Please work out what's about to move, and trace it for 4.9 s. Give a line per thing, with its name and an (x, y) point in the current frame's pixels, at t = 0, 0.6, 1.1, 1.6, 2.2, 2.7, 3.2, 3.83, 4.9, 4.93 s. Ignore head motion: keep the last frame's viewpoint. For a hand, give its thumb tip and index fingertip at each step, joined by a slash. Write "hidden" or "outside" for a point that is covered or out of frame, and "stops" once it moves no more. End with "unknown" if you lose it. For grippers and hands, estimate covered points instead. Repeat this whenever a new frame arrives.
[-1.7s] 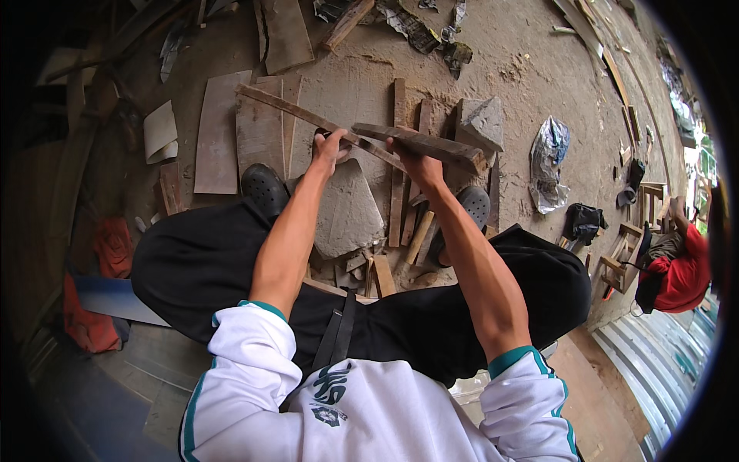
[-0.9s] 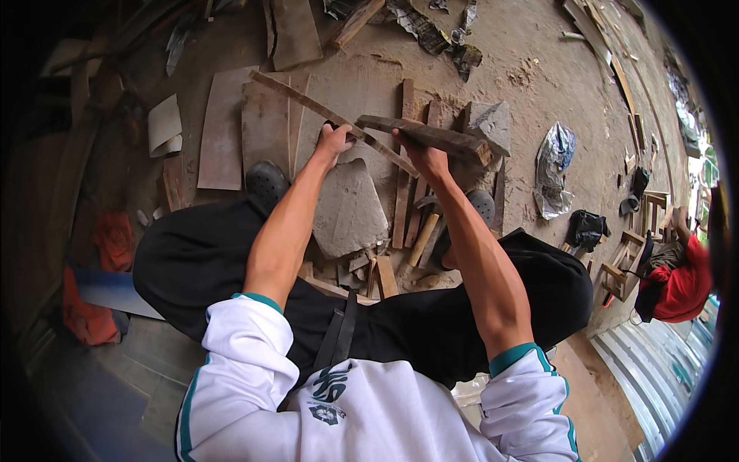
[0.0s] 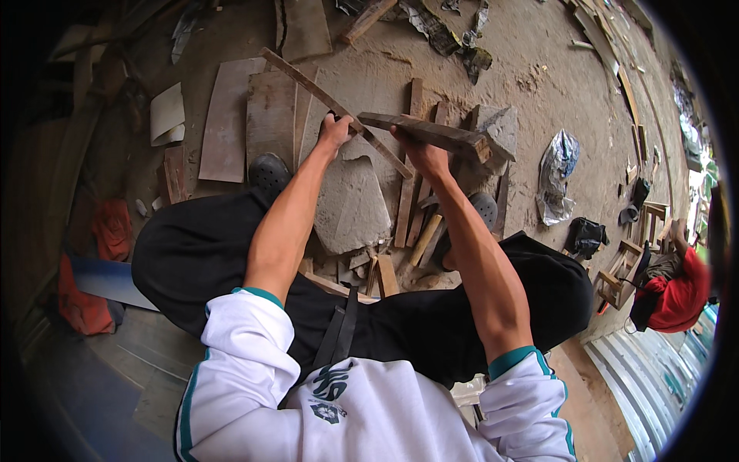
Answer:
dark wooden batten: (427, 132) (422, 126) (411, 123) (418, 127) (414, 134) (418, 137) (413, 140) stops
right hand: (395, 129)/(403, 123) (390, 123)/(398, 121) (382, 123)/(391, 118) (388, 129)/(396, 125) (382, 132)/(387, 125) (384, 134)/(390, 126) stops

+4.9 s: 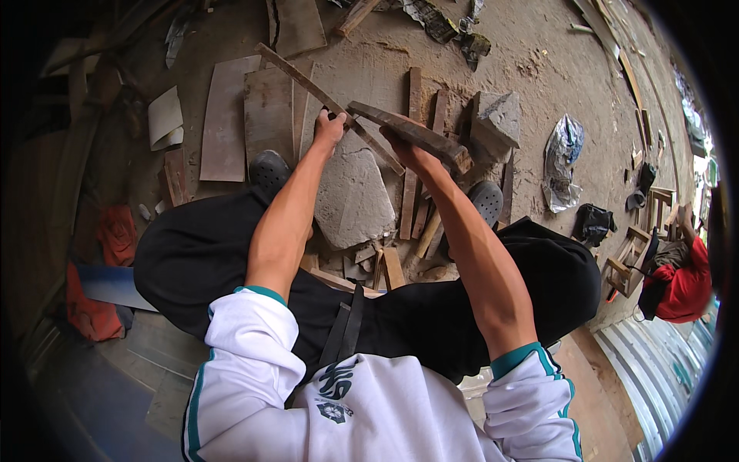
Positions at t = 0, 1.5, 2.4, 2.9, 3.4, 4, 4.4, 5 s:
dark wooden batten: (411, 133) (416, 128) (417, 128) (406, 112) (402, 110) (398, 111) (394, 115) (376, 101)
left hand: (343, 113)/(340, 110) (345, 111)/(342, 108) (349, 114)/(343, 110) (349, 114)/(335, 104) (353, 112)/(341, 109) (346, 103)/(326, 102) (340, 97)/(321, 99) (330, 93)/(324, 95)
right hand: (382, 131)/(384, 120) (383, 127)/(389, 119) (384, 127)/(389, 120) (374, 111)/(382, 105) (377, 115)/(380, 112) (376, 117)/(389, 113) (371, 122)/(375, 115) (354, 109)/(363, 105)

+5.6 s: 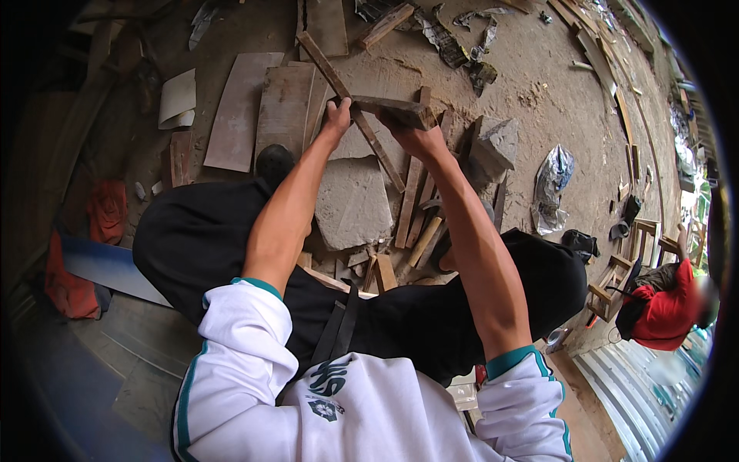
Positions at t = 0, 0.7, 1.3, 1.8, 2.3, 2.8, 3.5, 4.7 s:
dark wooden batten: (397, 110) (393, 104) (388, 96) (390, 96) (402, 99) (400, 105) (402, 109) (400, 113)
left hand: (344, 100)/(336, 103) (354, 104)/(340, 101) (360, 103)/(342, 102) (366, 109)/(351, 104) (369, 110)/(358, 114) (365, 110)/(355, 113) (366, 109)/(358, 111) (360, 112)/(353, 113)
right hand: (379, 116)/(378, 106) (383, 112)/(389, 107) (382, 102)/(382, 94) (381, 103)/(383, 96) (395, 107)/(398, 102) (391, 113)/(400, 107) (395, 119)/(398, 113) (389, 121)/(386, 112)

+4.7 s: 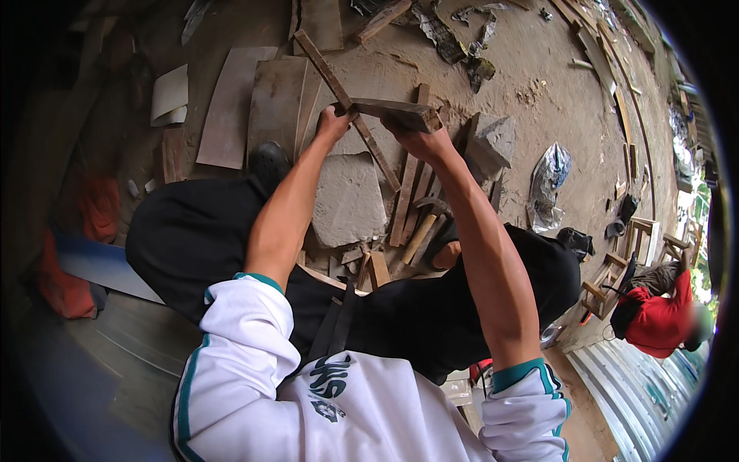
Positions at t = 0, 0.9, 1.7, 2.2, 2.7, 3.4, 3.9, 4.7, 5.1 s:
long brown wooden stick: (349, 109) (348, 109) (346, 108) (335, 102) (348, 109) (361, 130) (362, 133) (360, 132) (370, 136)
dark wooden batten: (400, 112) (397, 113) (393, 119) (368, 153) (407, 137) (452, 138) (452, 138) (434, 128) (447, 131)
tan plywood panel with a pale patch: (277, 105) (277, 105) (277, 105) (277, 105) (277, 105) (277, 105) (277, 105) (277, 105) (282, 120)
left hand: (359, 108)/(352, 109) (357, 107)/(351, 108) (370, 102)/(365, 107) (356, 107)/(351, 111) (370, 94)/(365, 104) (355, 114)/(366, 128) (354, 123)/(352, 139) (327, 127)/(339, 132) (284, 159)/(250, 152)
right hand: (389, 120)/(386, 111) (385, 118)/(385, 111) (379, 125)/(386, 117) (359, 139)/(374, 106) (357, 117)/(365, 106) (368, 154)/(371, 137) (368, 157)/(374, 142) (365, 149)/(371, 146) (379, 153)/(387, 149)

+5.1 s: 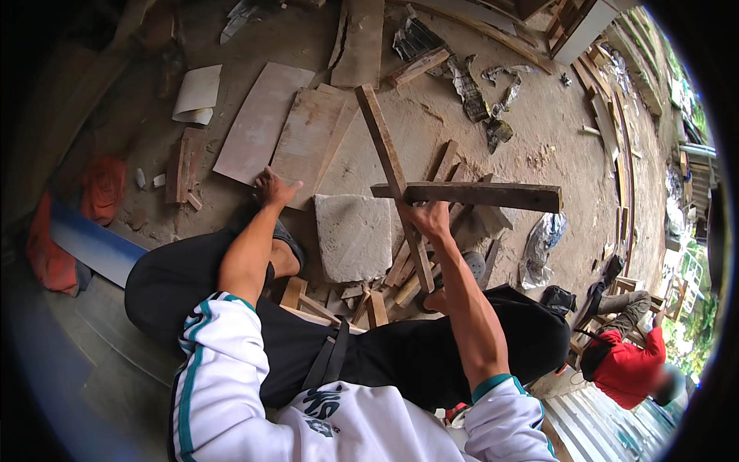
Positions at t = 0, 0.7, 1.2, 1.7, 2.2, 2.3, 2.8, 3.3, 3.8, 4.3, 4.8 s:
long brown wooden stick: (397, 185) (411, 197) (398, 199) (406, 205) (408, 210) (409, 208) (412, 205) (462, 185) (450, 185) (443, 185) (426, 193)
dark wooden batten: (468, 193) (474, 198) (466, 203) (465, 211) (470, 211) (471, 208) (475, 207) (515, 209) (506, 204) (498, 201) (490, 195)
tan plywood panel with a pale patch: (307, 146) (286, 109) (402, 139) (406, 156) (415, 165) (411, 164) (415, 161) (363, 121) (361, 176) (352, 195) (353, 197)
left hand: (300, 185)/(268, 170) (261, 123)/(248, 138) (367, 131)/(334, 135) (371, 141)/(338, 136) (376, 149)/(345, 147) (374, 148)/(344, 146) (373, 145)/(346, 143) (321, 123)/(301, 130) (332, 171)/(315, 177) (331, 195)/(313, 196) (336, 192)/(315, 183)
right hand: (404, 202)/(410, 200) (417, 214)/(421, 206) (406, 217)/(409, 206) (406, 217)/(413, 202) (406, 220)/(413, 202) (406, 220)/(412, 205) (409, 214)/(412, 202) (461, 196)/(459, 193) (451, 197)/(448, 194) (445, 198)/(440, 193) (427, 203)/(433, 194)

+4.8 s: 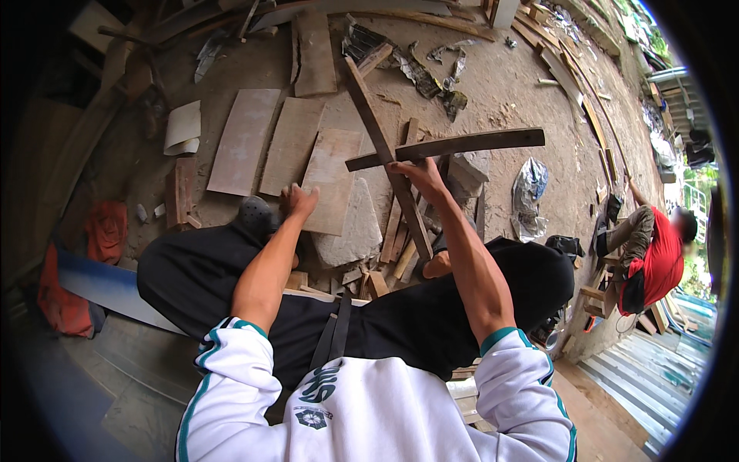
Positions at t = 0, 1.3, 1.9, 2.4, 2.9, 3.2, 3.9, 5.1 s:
long brown wooden stick: (389, 159) (320, 155) (358, 134) (375, 134) (369, 165) (347, 160) (331, 102) (423, 152)
dark wooden batten: (447, 146) (442, 123) (453, 131) (410, 157) (379, 185) (352, 177) (350, 174) (342, 160)
tan plywood panel with a pale patch: (329, 181) (337, 209) stops
left hand: (317, 187)/(297, 185) (322, 144)/(334, 143) (310, 136)/(329, 141) (324, 126)/(350, 136) (328, 124)/(354, 129) (315, 127)/(332, 132) (311, 117)/(326, 126) (294, 119)/(308, 138)
right hand: (392, 166)/(398, 160) (412, 132)/(410, 134) (436, 133)/(440, 129) (395, 146)/(401, 127) (392, 142)/(367, 152) (381, 177)/(388, 154) (397, 156)/(403, 139) (389, 161)/(388, 160)

